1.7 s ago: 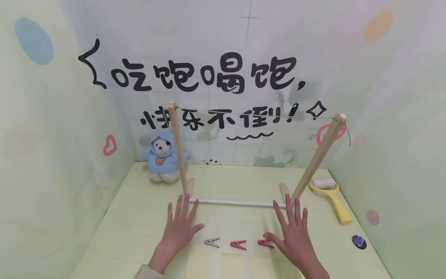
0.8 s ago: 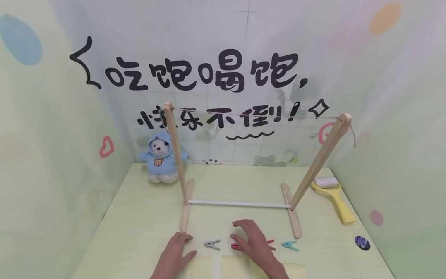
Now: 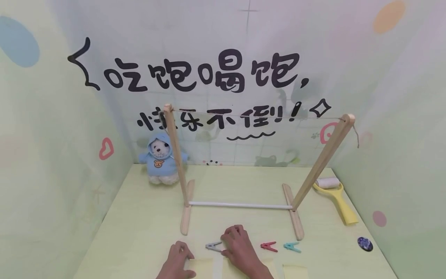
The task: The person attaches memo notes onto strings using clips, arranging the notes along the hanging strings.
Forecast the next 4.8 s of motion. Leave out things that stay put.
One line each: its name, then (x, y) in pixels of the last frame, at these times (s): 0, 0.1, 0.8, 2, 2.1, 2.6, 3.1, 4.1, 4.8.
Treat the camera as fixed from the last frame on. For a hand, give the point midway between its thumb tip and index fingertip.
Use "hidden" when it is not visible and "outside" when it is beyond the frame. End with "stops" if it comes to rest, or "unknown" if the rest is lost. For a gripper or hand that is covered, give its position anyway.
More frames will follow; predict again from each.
gray clothespin: (214, 246) (214, 246) (225, 239) (242, 135) (244, 121) (231, 107) (224, 107) (214, 112) (211, 116)
yellow memo note: (202, 269) (202, 269) (198, 249) (219, 159) (219, 152) (219, 133) (219, 130) (215, 130) (215, 131)
left hand: (196, 269) (196, 269) (191, 244) (209, 151) (210, 144) (209, 123) (208, 119) (205, 120) (204, 124)
right hand: (222, 248) (221, 249) (226, 239) (249, 131) (251, 119) (235, 100) (226, 102) (213, 108) (267, 144)

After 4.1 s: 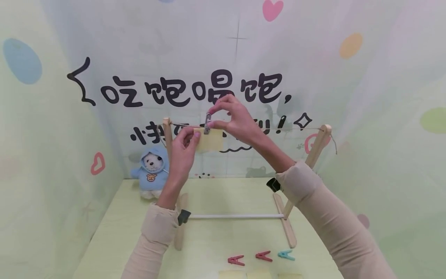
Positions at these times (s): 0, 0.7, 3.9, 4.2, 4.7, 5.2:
red clothespin: (236, 260) (236, 260) (239, 257) (241, 254) (243, 250) (246, 248)
right hand: (209, 120) (258, 150) (244, 261) (243, 255) (243, 251) (244, 248)

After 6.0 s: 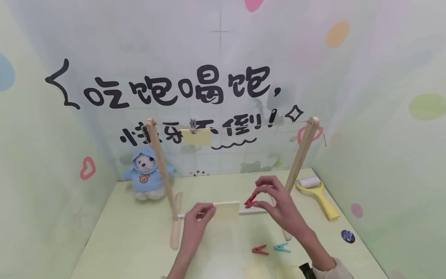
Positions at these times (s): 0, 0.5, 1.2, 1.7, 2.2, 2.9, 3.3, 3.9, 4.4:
red clothespin: (251, 201) (251, 162) (245, 120) (240, 120) (236, 124) (231, 126) stops
yellow memo note: (226, 213) (230, 169) (234, 149) (234, 144) (233, 141) (232, 143) stops
left hand: (215, 209) (219, 166) (222, 144) (222, 140) (220, 136) (219, 138) (219, 139) (221, 142) (228, 169)
right hand: (253, 203) (255, 161) (251, 114) (243, 115) (237, 119) (231, 123) (235, 120) (274, 166) (290, 196)

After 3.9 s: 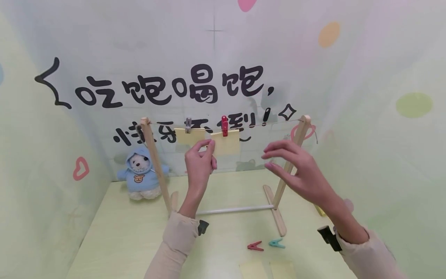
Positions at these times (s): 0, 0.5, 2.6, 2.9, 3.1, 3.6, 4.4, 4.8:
red clothespin: (255, 246) (255, 246) (255, 246) (253, 244) (254, 244) (257, 244) (263, 221) (267, 186)
yellow memo note: (253, 270) (253, 270) (253, 270) (253, 259) (250, 255) (243, 249) (243, 223) (247, 187)
left hand: (215, 141) (223, 168) (244, 265) (243, 259) (240, 255) (237, 250) (238, 217) (240, 184)
right hand: (267, 164) (283, 193) (262, 246) (261, 248) (261, 250) (260, 249) (264, 223) (271, 190)

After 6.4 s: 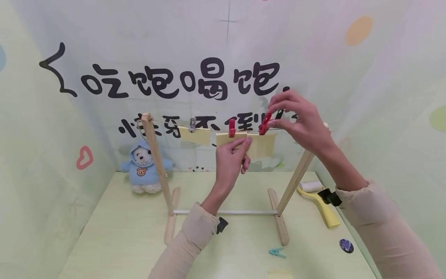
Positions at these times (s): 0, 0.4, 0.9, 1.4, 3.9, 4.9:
red clothespin: (265, 124) (263, 125) (260, 128) stops
right hand: (268, 119) (265, 121) (261, 125) (275, 129) (288, 247) (284, 256)

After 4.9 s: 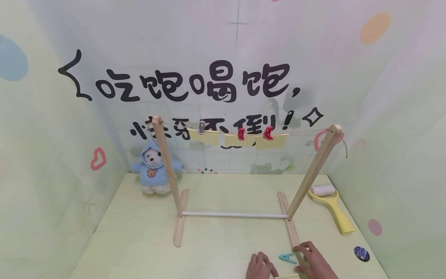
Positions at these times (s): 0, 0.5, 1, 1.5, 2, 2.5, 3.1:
teal clothespin: (287, 258) (287, 259) (290, 257) (303, 242) (321, 183) (316, 142) hidden
yellow memo note: hidden hidden (284, 275) (281, 261) (291, 193) (300, 159) hidden
right hand: (295, 262) (294, 263) (297, 258) (308, 236) (319, 178) (320, 138) unknown

